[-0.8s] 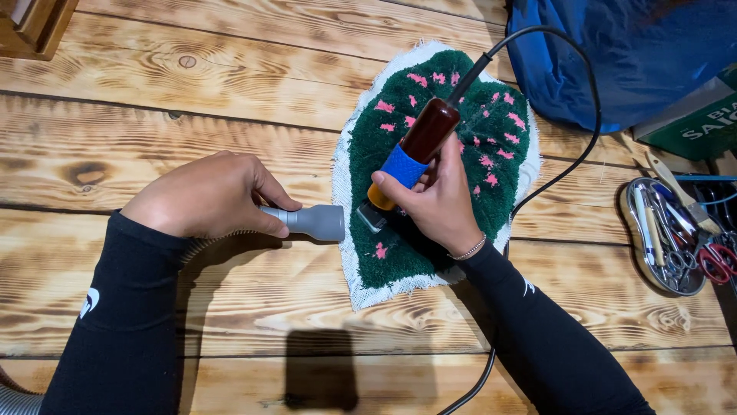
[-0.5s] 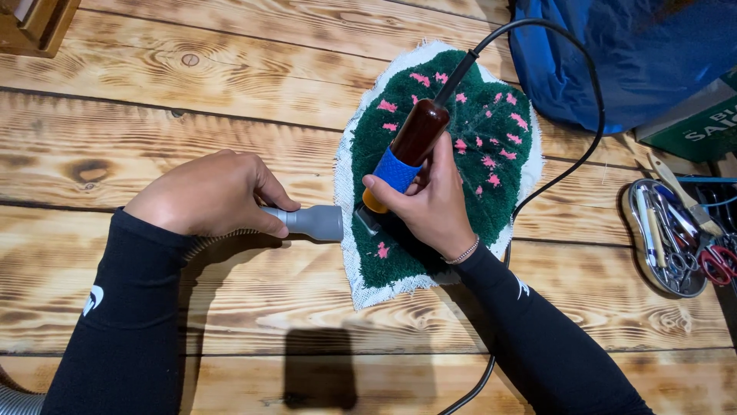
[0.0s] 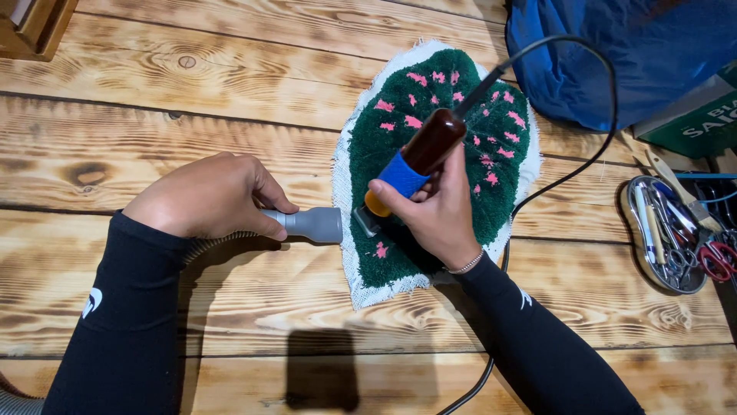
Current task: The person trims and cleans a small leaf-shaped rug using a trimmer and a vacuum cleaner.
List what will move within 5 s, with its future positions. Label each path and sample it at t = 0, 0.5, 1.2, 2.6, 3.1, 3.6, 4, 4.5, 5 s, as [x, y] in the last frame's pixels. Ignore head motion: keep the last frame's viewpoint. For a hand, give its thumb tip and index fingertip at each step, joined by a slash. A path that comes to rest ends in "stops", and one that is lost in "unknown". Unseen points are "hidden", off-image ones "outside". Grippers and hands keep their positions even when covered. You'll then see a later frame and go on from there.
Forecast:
corded maroon trimmer with blue grip: [408, 171] [426, 181] [421, 173] [425, 176] [418, 180] [424, 173] [413, 180] [400, 183] [407, 171]
gray vacuum nozzle with hose: [306, 224] [308, 225] [316, 227] [323, 248] [318, 251] [313, 248] stops
left hand: [288, 239]/[293, 210] [289, 241]/[293, 212] [297, 244]/[301, 214] [305, 274]/[309, 241] [301, 275]/[302, 246] [296, 272]/[297, 243] [296, 272]/[297, 242] stops
right hand: [375, 188]/[420, 136] [394, 192]/[440, 151] [400, 181]/[428, 148] [407, 187]/[429, 153] [396, 195]/[426, 154] [400, 183]/[437, 140] [386, 191]/[425, 144] [372, 200]/[408, 146] [377, 184]/[417, 131]

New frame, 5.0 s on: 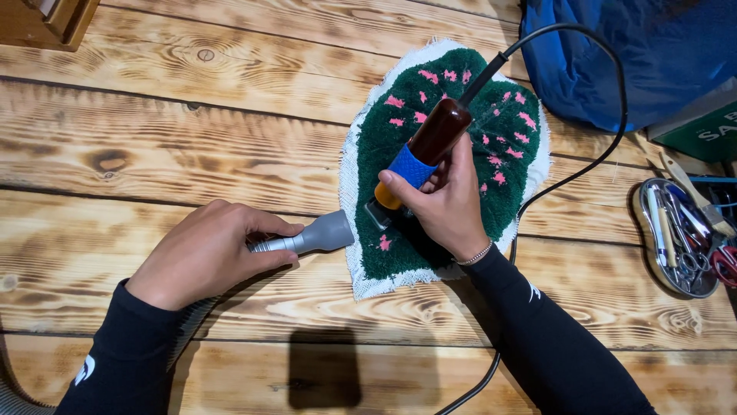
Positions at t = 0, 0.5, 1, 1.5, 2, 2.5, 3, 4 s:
corded maroon trimmer with blue grip: [416, 164] [398, 166] [390, 175] [416, 172] [407, 170] [415, 168] [410, 173] [396, 185]
gray vacuum nozzle with hose: [318, 235] [317, 234] [316, 234] [315, 239] [322, 245] [320, 246] stops
left hand: [302, 260]/[305, 228] [300, 259]/[303, 226] [300, 259]/[303, 226] [297, 261]/[300, 230] [305, 268]/[306, 239] [303, 268]/[304, 239] [302, 270]/[303, 241] [296, 273]/[300, 244]
right hand: [385, 177]/[427, 123] [366, 184]/[407, 124] [359, 193]/[396, 139] [388, 190]/[426, 126] [382, 189]/[405, 128] [390, 184]/[421, 125] [385, 193]/[415, 123] [372, 206]/[398, 136]

